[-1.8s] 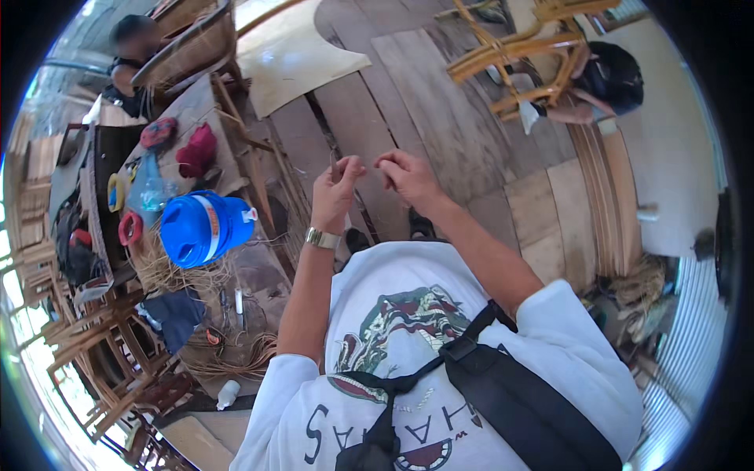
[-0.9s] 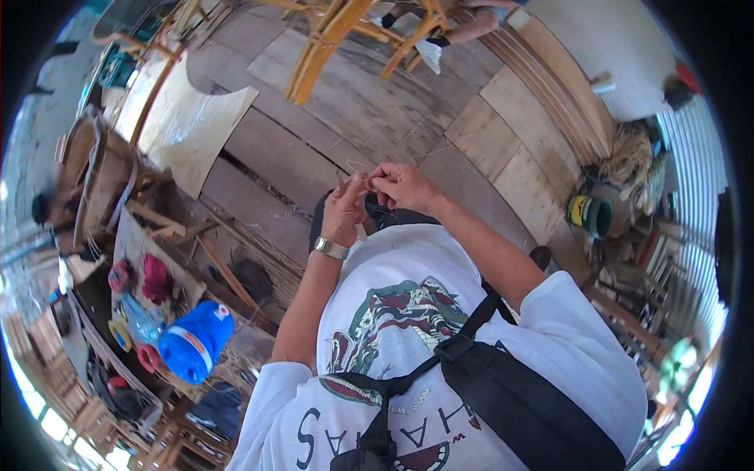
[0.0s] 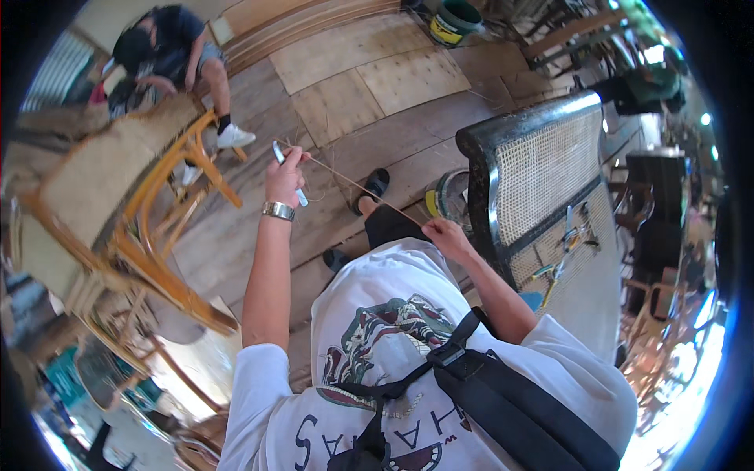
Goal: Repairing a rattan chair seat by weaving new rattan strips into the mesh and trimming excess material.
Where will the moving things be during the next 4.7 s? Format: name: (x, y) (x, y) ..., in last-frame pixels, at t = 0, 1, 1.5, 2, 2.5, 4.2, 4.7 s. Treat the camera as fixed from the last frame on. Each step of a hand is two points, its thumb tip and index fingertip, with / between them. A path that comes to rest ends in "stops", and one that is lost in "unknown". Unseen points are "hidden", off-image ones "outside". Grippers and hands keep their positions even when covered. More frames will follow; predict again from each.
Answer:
thin rattan strip: (363, 188) hidden hidden (541, 87) (563, 97) (421, 60) (477, 92)
slim silver metal tool: (290, 173) (410, 37) (495, 52) (545, 75) hidden (441, 90) (505, 99)
yellow and green handled cutters: (556, 270) (556, 270) (556, 270) (545, 276) (537, 254) (296, 6) (341, 127)
left hand: (297, 149)/(299, 152) (430, 38)/(429, 39) (507, 60)/(505, 62) (549, 87)/(547, 90) (570, 100)/(569, 102) (431, 86)/(428, 88) (498, 100)/(494, 98)
right hand: (424, 230)/(427, 229) (405, 219)/(405, 222) (506, 267)/(506, 277) (521, 274)/(541, 294) (541, 264)/(528, 273) (304, 25)/(292, 25) (356, 138)/(342, 156)

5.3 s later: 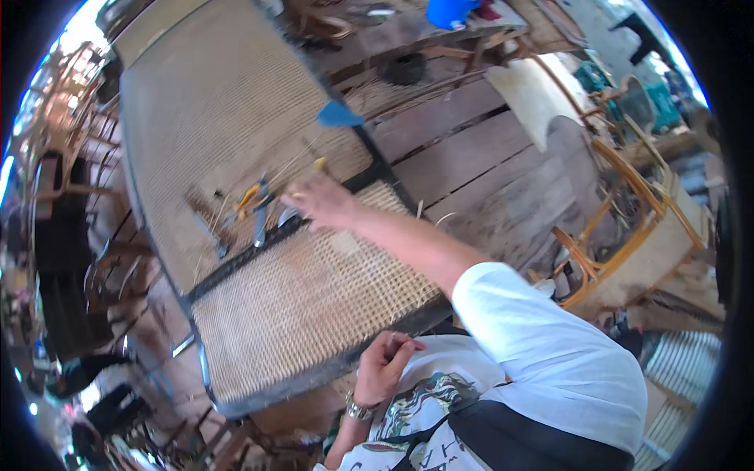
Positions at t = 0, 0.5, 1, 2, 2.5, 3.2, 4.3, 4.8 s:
thin rattan strip: (441, 323) (438, 295) (463, 284) (358, 312) (488, 311) (426, 318) (421, 300) (445, 323)
slim silver metal tool: (390, 347) (335, 288) (313, 176) (406, 290) (442, 334) (404, 317) hidden (426, 315)
left hand: (407, 344)/(412, 345) (359, 283)/(355, 287) (346, 172)/(336, 179) (361, 317)/(356, 307) (456, 350)/(450, 338) (391, 322)/(395, 312) (268, 287)/(272, 276) (429, 317)/(426, 323)
right hand: (311, 231)/(287, 197) (455, 301)/(450, 300) (538, 361)/(539, 360) (516, 376)/(514, 376) (510, 297)/(509, 295) (447, 319)/(448, 319) (531, 310)/(537, 306) (458, 326)/(457, 323)

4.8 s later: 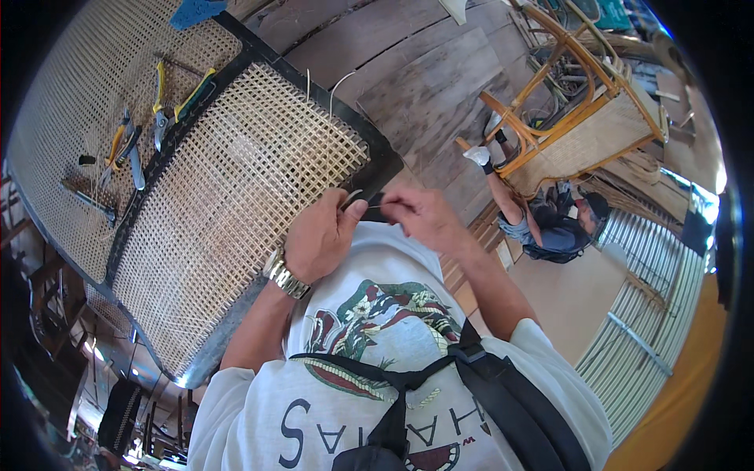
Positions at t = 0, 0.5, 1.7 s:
thin rattan strip: (375, 206) (368, 144) (357, 145)
left hand: (353, 203)/(351, 210) (334, 156)/(321, 165) (343, 164)/(332, 170)
right hand: (392, 208)/(390, 204) (390, 142)/(390, 138) (365, 146)/(371, 143)

